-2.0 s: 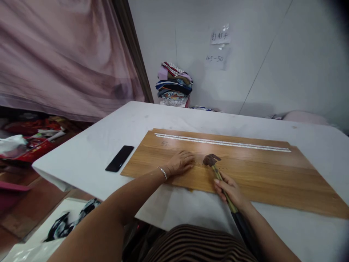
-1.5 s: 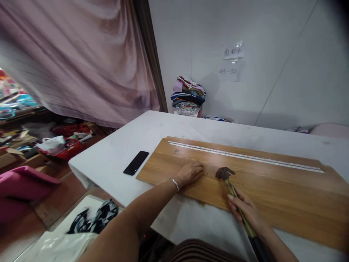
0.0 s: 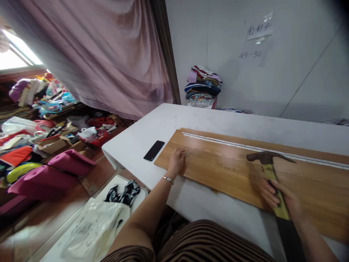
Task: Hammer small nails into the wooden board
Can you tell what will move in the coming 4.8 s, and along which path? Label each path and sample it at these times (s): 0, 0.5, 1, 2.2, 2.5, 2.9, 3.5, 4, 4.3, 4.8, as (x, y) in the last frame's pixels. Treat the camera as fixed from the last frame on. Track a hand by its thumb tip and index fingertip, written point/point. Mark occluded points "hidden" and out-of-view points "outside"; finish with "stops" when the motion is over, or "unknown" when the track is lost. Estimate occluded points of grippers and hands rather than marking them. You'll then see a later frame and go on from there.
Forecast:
claw hammer with yellow and black handle: (281, 206) (276, 203) (277, 202) (276, 202) (275, 202) (275, 202) (275, 202) (272, 208) (275, 212) (279, 220)
small metal nail: hidden hidden (186, 149) (239, 163) (238, 163) (238, 164) (238, 165) (236, 164) (237, 165) hidden
left hand: (183, 154)/(186, 151) (187, 152)/(188, 154) (187, 150)/(187, 151) (239, 166)/(239, 167) (238, 166)/(239, 167) (236, 166)/(238, 167) (236, 169)/(241, 160) (236, 168)/(238, 153) stops
right hand: (268, 178)/(266, 186) (266, 179)/(256, 171) (264, 174)/(256, 167) (261, 175)/(254, 167) (261, 175)/(254, 167) (261, 175)/(254, 167) (259, 176)/(252, 167) (257, 177)/(257, 182) (258, 176)/(255, 181) (256, 181)/(258, 192)

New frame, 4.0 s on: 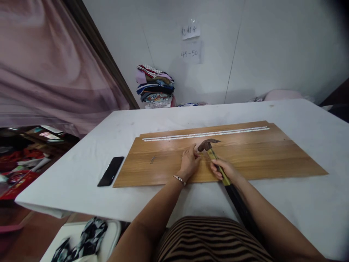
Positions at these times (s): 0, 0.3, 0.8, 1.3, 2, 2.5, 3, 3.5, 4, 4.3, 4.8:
claw hammer with yellow and black handle: (226, 180) (227, 183) (230, 188) (228, 188) stops
left hand: (199, 158)/(197, 144) (199, 158)/(197, 144) (200, 158)/(199, 144) (201, 157)/(199, 145) (201, 158)/(199, 145) (201, 158)/(199, 144) (179, 161)/(181, 156) (180, 162)/(182, 159) stops
right hand: (211, 160)/(214, 164) (211, 159)/(212, 164) (210, 164)/(214, 172) (209, 165)/(213, 171) (209, 165)/(213, 172) (210, 165)/(214, 172) (209, 166)/(213, 173) (209, 167)/(213, 173) (209, 166)/(213, 173) (209, 166)/(213, 173) (208, 166)/(211, 171)

